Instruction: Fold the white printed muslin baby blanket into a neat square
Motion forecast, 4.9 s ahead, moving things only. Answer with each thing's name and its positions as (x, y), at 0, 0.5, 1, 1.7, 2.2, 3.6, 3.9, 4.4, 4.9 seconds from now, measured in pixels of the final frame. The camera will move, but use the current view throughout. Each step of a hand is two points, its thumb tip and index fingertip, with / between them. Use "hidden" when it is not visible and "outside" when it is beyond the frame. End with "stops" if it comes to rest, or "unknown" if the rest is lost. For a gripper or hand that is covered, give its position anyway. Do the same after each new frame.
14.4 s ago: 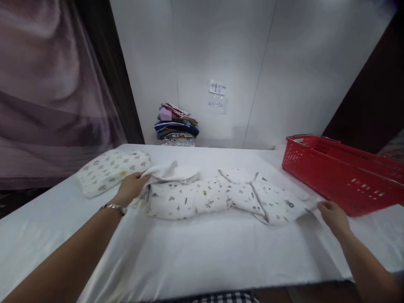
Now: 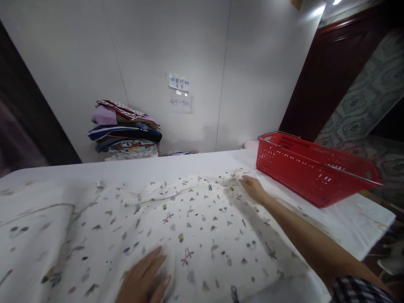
white printed muslin baby blanket: (170, 236) (165, 237) (151, 252) (129, 273) (128, 276) (136, 275) (138, 273) (135, 277) (135, 275)
left hand: (167, 275)/(168, 256) (188, 253)/(188, 240) (173, 266)/(173, 245) outside/(181, 280) (182, 286)/(180, 285) (183, 300)/(187, 299) (182, 299)/(188, 301) (182, 298)/(189, 299) (184, 288)/(189, 287)
right hand: (241, 184)/(241, 188) (275, 192)/(271, 191) (264, 177)/(263, 177) outside/(176, 278) (198, 263)/(195, 259) (191, 298)/(179, 291) (190, 302)/(180, 286) (191, 298)/(180, 286) (242, 242)/(235, 232)

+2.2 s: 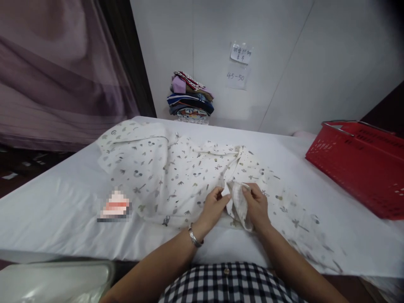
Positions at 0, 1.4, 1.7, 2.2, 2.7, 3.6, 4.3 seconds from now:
white printed muslin baby blanket: (202, 178) (207, 179) (208, 179) (207, 179) (207, 179) (213, 189) (216, 191)
left hand: (231, 195)/(228, 197) (232, 201)/(233, 204) (231, 201)/(233, 204) (232, 199)/(234, 204) (231, 198)/(233, 201) (228, 159)/(234, 152) (230, 154)/(233, 154)
right hand: (244, 189)/(240, 188) (237, 202)/(230, 196) (235, 204)/(231, 194) (236, 203)/(231, 194) (282, 188)/(275, 183) (313, 217)/(301, 210) (317, 208)/(312, 203)

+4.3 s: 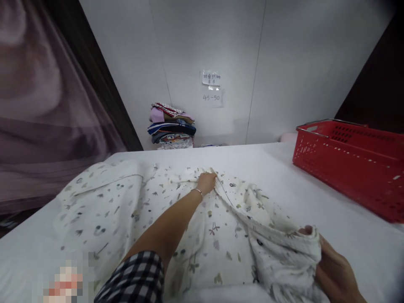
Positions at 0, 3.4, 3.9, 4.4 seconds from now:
white printed muslin baby blanket: (199, 231) (220, 175) (237, 206) (228, 232)
left hand: (214, 178)/(217, 177) (169, 109)/(179, 104) (181, 115)/(190, 113) (245, 199)/(244, 203)

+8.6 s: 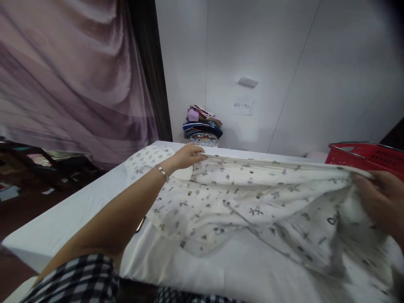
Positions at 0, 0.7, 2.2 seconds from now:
white printed muslin baby blanket: (252, 202) (244, 226) (242, 221)
left hand: (205, 159)/(203, 160) (255, 197)/(249, 196) (173, 224)/(180, 223)

